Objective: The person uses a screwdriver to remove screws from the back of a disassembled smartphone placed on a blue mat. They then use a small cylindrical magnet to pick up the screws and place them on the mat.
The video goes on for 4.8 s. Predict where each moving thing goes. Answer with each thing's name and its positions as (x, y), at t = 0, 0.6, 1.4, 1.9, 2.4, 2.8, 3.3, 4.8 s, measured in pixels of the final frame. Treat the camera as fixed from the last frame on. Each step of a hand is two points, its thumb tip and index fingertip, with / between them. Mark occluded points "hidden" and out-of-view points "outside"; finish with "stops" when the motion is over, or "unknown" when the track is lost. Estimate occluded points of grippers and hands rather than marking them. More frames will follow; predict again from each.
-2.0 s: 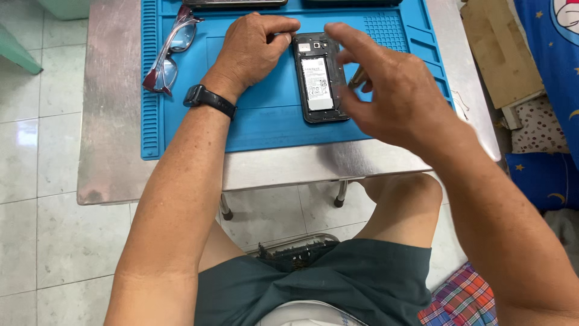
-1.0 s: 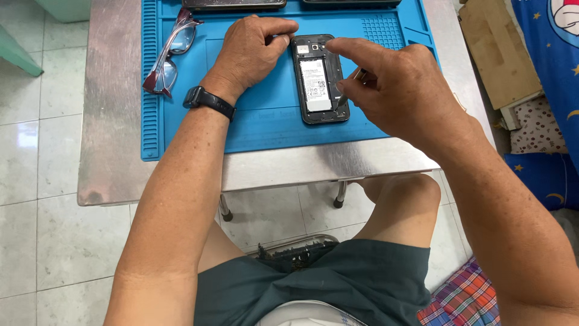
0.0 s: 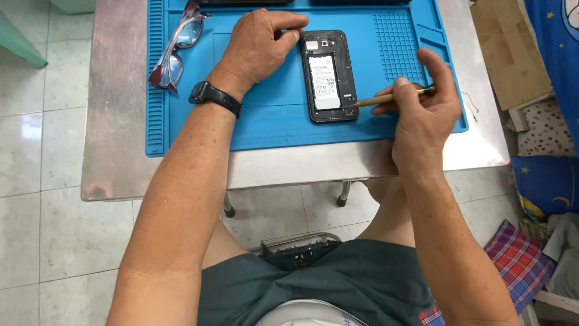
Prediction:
gold precision screwdriver: (387, 99) (381, 100) (377, 105) (351, 76) (372, 87) (362, 83) (341, 90) (353, 76)
right hand: (401, 79)/(419, 52) (389, 83)/(407, 55) (386, 88)/(400, 60) (349, 74)/(334, 42) (367, 85)/(362, 51) (340, 78)/(346, 50) (340, 94)/(304, 71) (331, 77)/(329, 35)

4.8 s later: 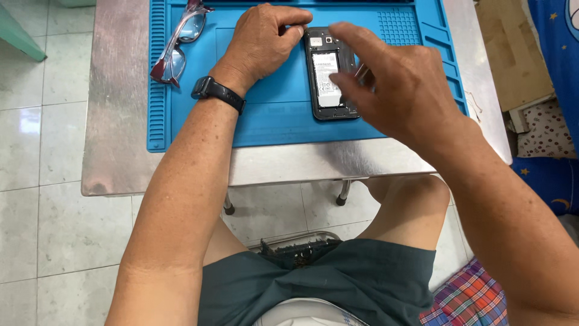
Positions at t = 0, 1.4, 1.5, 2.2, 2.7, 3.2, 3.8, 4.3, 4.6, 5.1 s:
gold precision screwdriver: (360, 73) (360, 77) (360, 75) (358, 89) (361, 89) (348, 93) (339, 77) (337, 80) (333, 82) (339, 78)
right hand: (338, 74)/(337, 31) (361, 76)/(333, 50) (361, 74)/(335, 49) (351, 79)/(349, 48) (353, 82)/(348, 51) (350, 91)/(326, 59) (327, 71)/(326, 41) (314, 92)/(312, 52) (318, 90)/(303, 47) (321, 75)/(315, 40)

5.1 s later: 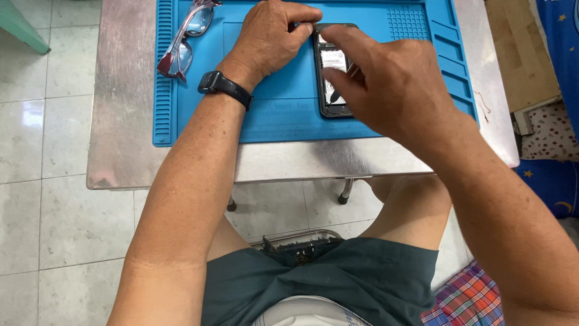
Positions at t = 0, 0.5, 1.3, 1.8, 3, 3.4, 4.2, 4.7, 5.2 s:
gold precision screwdriver: (348, 75) (343, 76) (341, 77) (342, 72) (388, 17) (384, 31) (382, 17) (394, 18) (389, 12)
left hand: (309, 24)/(320, 16) (307, 26)/(320, 18) (308, 25)/(320, 15) (306, 27)/(319, 29) (304, 19)/(315, 14) (308, 12)/(315, 5) (311, 12)/(317, 8) (314, 14)/(320, 10) (316, 17)/(321, 12)
right hand: (330, 71)/(325, 36) (345, 69)/(311, 35) (343, 73)/(307, 46) (339, 69)/(309, 32) outside outside outside outside outside

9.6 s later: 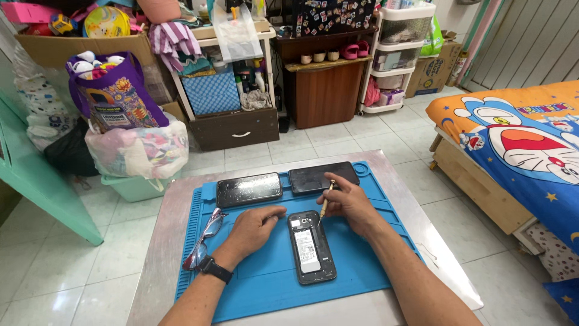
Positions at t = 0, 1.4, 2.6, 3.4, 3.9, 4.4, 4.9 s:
gold precision screwdriver: (326, 202) (325, 205) (322, 193) (320, 196) (319, 195) (318, 192) hidden
right hand: (323, 195)/(326, 175) (321, 200)/(325, 179) (319, 189)/(323, 171) (317, 191)/(319, 176) (315, 191)/(314, 176) (313, 191)/(311, 181) (309, 186)/(306, 175)

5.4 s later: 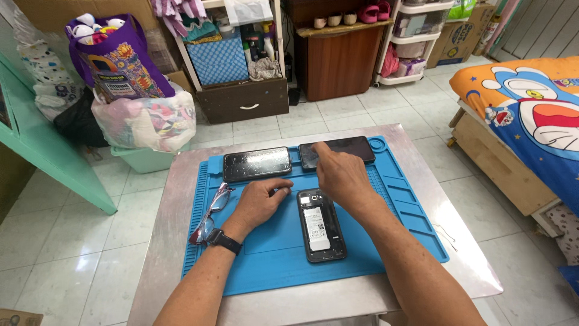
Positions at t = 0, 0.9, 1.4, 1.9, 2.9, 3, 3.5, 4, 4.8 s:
right hand: (322, 163)/(317, 153) (325, 167)/(319, 150) (324, 169)/(316, 149) (334, 171)/(316, 144) (326, 165)/(315, 143) (328, 164)/(313, 144) (323, 165)/(311, 143) (322, 169)/(313, 143) (326, 167)/(315, 147)

